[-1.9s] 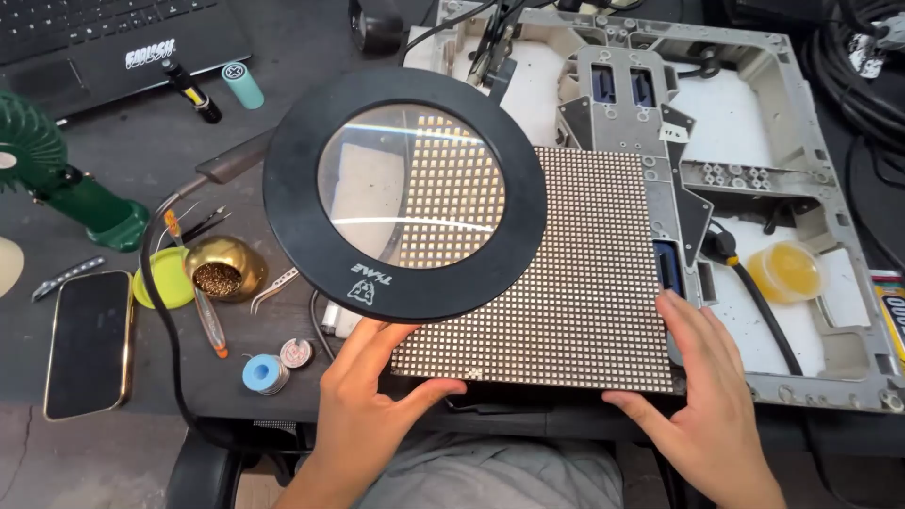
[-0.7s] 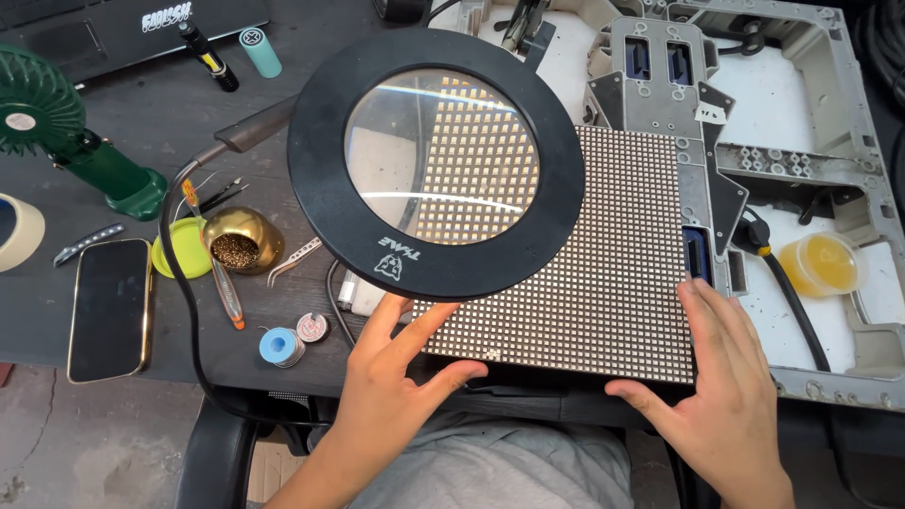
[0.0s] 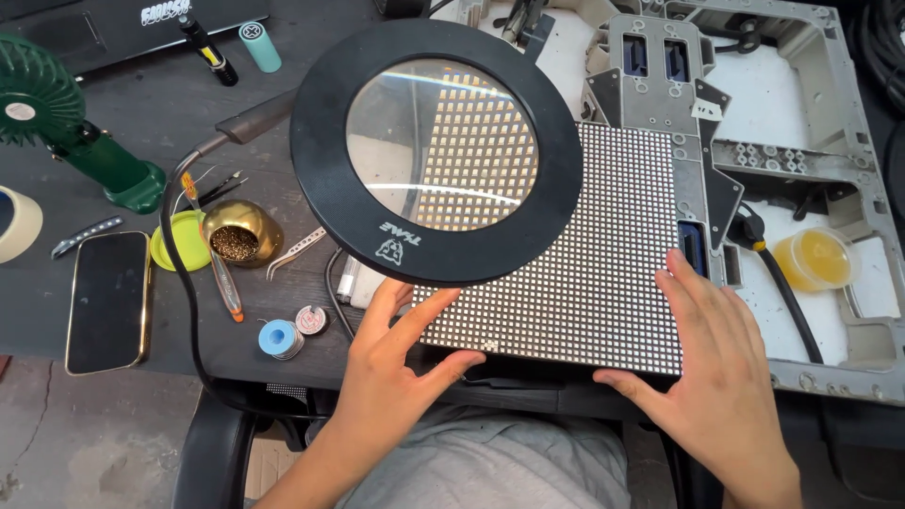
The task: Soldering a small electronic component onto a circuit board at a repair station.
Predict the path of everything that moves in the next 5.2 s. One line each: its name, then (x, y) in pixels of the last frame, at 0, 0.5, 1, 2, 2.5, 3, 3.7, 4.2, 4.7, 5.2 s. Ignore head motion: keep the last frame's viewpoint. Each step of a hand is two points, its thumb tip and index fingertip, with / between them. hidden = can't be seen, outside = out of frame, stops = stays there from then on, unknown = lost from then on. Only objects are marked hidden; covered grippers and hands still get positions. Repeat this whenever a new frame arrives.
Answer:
left hand: (479, 355)/(455, 293) (472, 367)/(456, 300) (587, 478)/(587, 436) unknown
right hand: (598, 377)/(660, 273) (606, 393)/(665, 285) outside/(654, 462) unknown

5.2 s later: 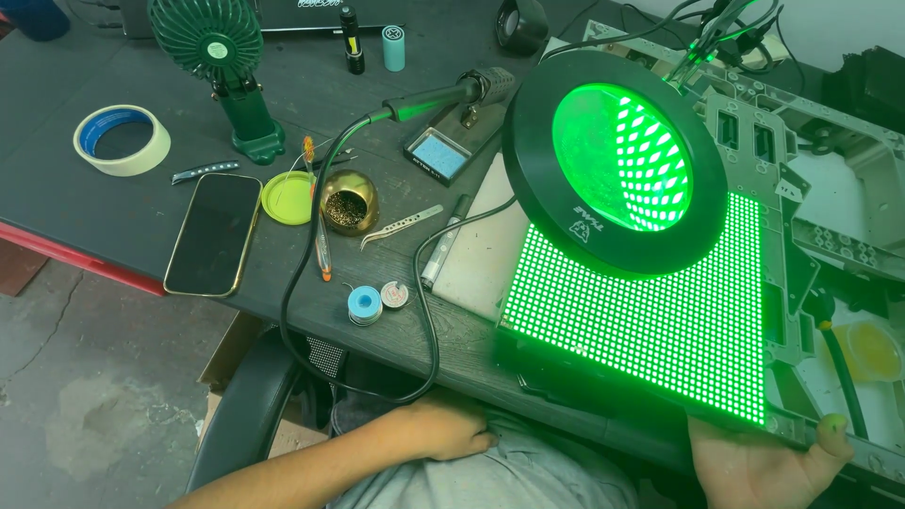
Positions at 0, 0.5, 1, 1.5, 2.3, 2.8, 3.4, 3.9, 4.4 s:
right hand: (828, 416)/(791, 344) (829, 411)/(791, 339) (829, 418)/(777, 344) (828, 417)/(785, 333) (822, 412)/(783, 334) (827, 412)/(787, 326) stops

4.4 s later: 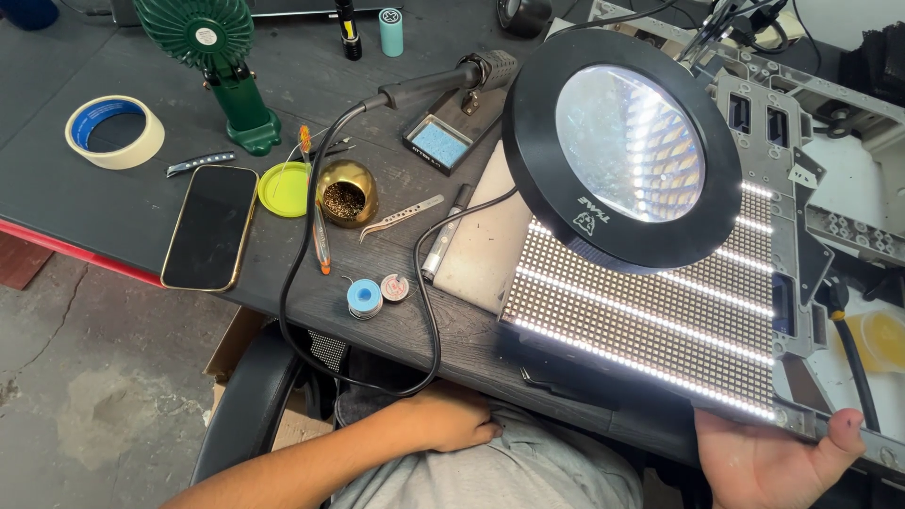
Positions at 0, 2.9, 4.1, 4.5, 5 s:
left hand: (501, 431)/(473, 423) (605, 421)/(615, 376) (539, 347)/(539, 269) (521, 339)/(522, 298) (518, 339)/(517, 301)
right hand: (849, 410)/(799, 320) outside/(848, 347) (894, 428)/(835, 329) (872, 410)/(824, 315) (865, 411)/(817, 327)

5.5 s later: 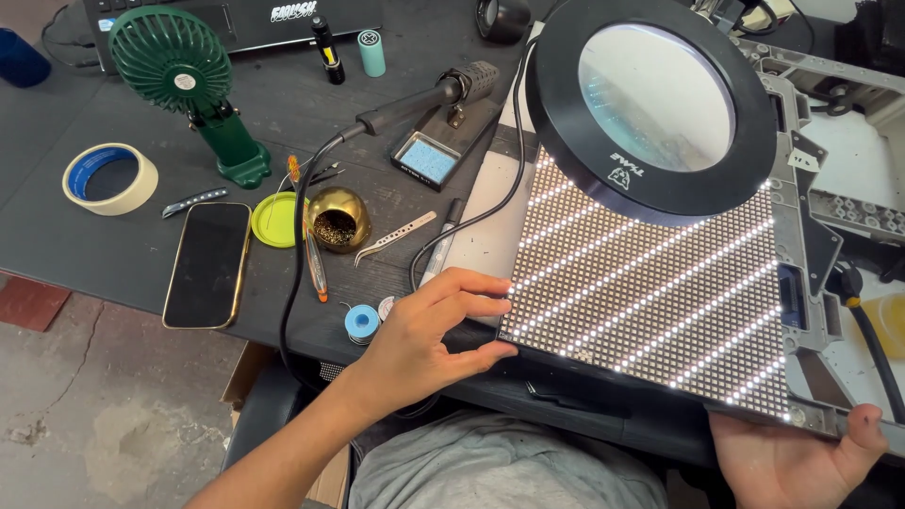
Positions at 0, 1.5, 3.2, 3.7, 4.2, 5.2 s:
left hand: (509, 350)/(504, 312) (646, 423)/(645, 402) (553, 446)/(517, 453) (548, 455)/(515, 455) (543, 455)/(511, 453) (543, 441)/(512, 443)
right hand: (868, 406)/(816, 318) (850, 381)/(805, 302) unknown

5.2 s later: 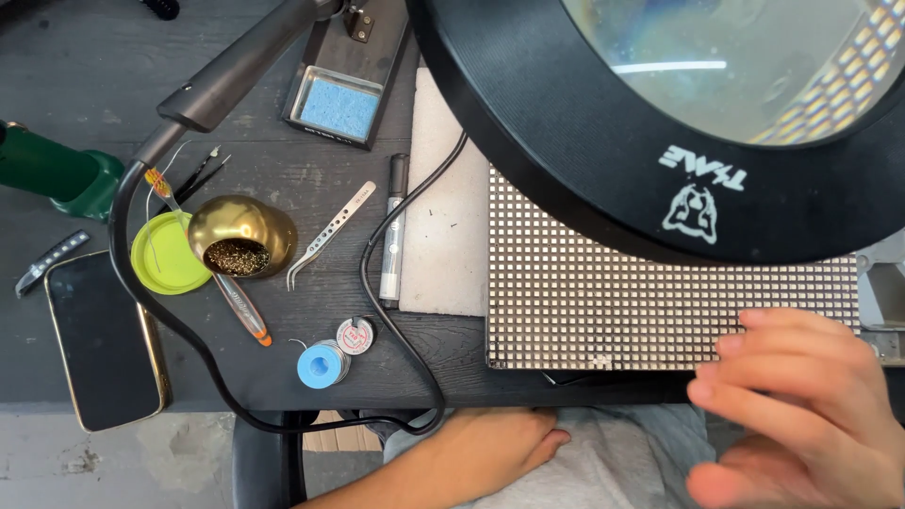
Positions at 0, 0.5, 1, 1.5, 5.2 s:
small copper wire spool with pinkish-white label: (355, 336) (355, 336) (355, 336) (355, 336) (341, 383)
left hand: (565, 441)/(529, 442) (563, 442)/(537, 431) (563, 440)/(537, 427) (561, 440)/(541, 431) (282, 468)/(268, 470)
right hand: (696, 497)/(700, 385) (651, 397)/(659, 350) (647, 393)/(659, 353) (642, 392)/(656, 352) (811, 380)/(785, 362)

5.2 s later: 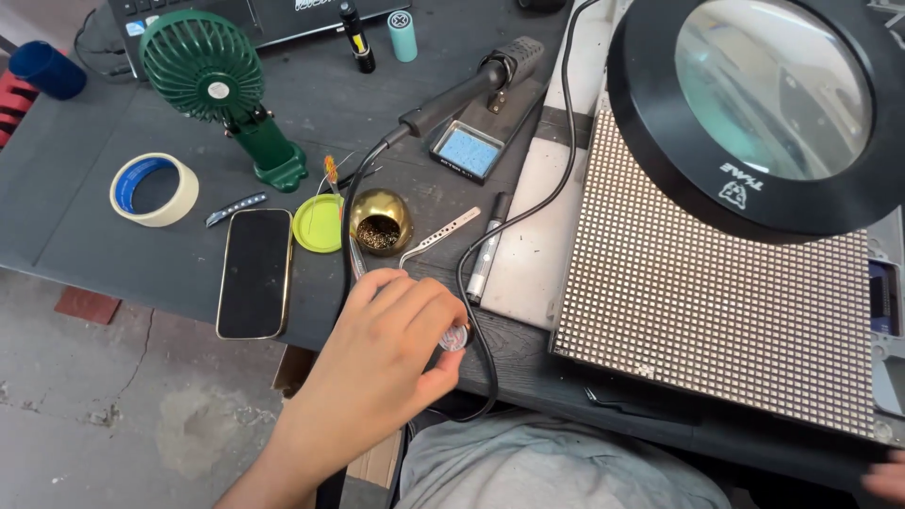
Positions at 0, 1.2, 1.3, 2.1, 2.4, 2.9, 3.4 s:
small copper wire spool with pinkish-white label: (454, 335) (602, 374) (601, 370) (628, 367) (643, 378) (682, 355) (688, 351)
left hand: (454, 340)/(454, 332) (578, 371)/(614, 361) (579, 366)/(614, 358) (602, 366)/(629, 370) (610, 367)/(648, 381) (676, 388)/(681, 368) (667, 349)/(672, 340)
right hand: (853, 505)/(827, 481) (704, 360)/(687, 365) (713, 361)/(693, 368) (663, 374)/(689, 325) (653, 385)/(662, 354) (682, 375)/(693, 350) (678, 363)/(703, 343)

